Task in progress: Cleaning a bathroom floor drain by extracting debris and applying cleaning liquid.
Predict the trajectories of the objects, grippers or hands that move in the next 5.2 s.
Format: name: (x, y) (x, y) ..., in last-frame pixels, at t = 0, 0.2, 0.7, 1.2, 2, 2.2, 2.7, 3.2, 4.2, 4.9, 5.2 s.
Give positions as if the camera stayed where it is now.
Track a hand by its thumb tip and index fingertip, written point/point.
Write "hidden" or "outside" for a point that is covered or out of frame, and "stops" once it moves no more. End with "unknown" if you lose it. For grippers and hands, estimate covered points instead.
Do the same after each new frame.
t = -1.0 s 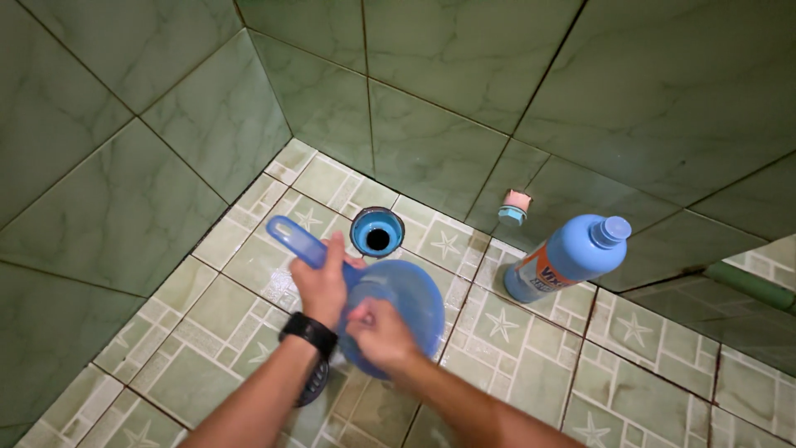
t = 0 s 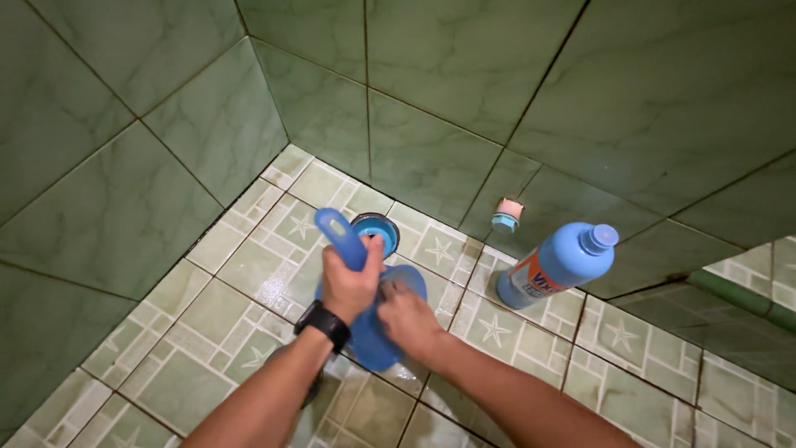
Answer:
small dark scouring pad: (396, 287) hidden hidden hidden hidden hidden (381, 318) (363, 323) (349, 314) (345, 306) (347, 317)
left hand: (376, 237)/(376, 261) (376, 237)/(375, 255) (311, 234)/(310, 244) (306, 247)/(311, 260) (313, 246)/(314, 257) (312, 245)/(317, 257) (315, 246)/(316, 254) (307, 248)/(312, 259) (309, 250)/(311, 259) (309, 247)/(312, 256) (318, 243)/(320, 256)
right hand: (386, 320)/(387, 318) (364, 322)/(359, 316) (367, 279)/(369, 287) (362, 295)/(365, 299) (369, 327)/(371, 325) (361, 296)/(361, 297) (392, 336)/(380, 330) (364, 285)/(367, 294) (343, 285)/(350, 286) (347, 287)/(356, 288) (350, 305)/(356, 308)

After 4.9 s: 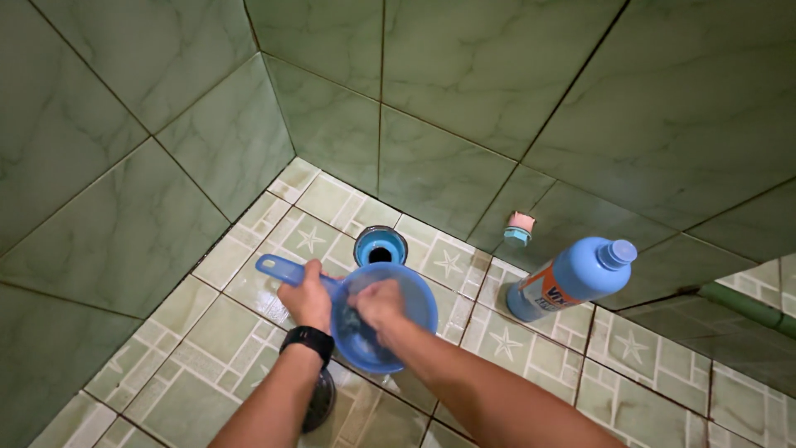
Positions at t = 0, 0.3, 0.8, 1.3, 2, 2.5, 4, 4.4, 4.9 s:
blue plastic water dipper: (376, 315) (380, 327) (381, 331) (380, 322) (413, 341) (402, 346) (406, 348) (401, 336) (403, 338)
small dark scouring pad: (352, 320) (355, 332) (361, 356) (372, 353) (400, 372) (420, 386) hidden hidden hidden
left hand: (316, 261)/(320, 270) (326, 257)/(328, 270) (329, 258)/(333, 270) (331, 248)/(334, 265) (408, 265)/(410, 288) (429, 279)/(419, 297) (427, 263)/(417, 279) (397, 251)/(396, 270) (400, 255)/(396, 276)
right hand: (354, 300)/(363, 301) (357, 318)/(362, 321) (344, 334)/(353, 328) (364, 366)/(367, 356) (397, 338)/(396, 337) (420, 383)/(413, 376) (441, 356)/(407, 328) (416, 355)/(385, 337) (469, 259)/(413, 300)

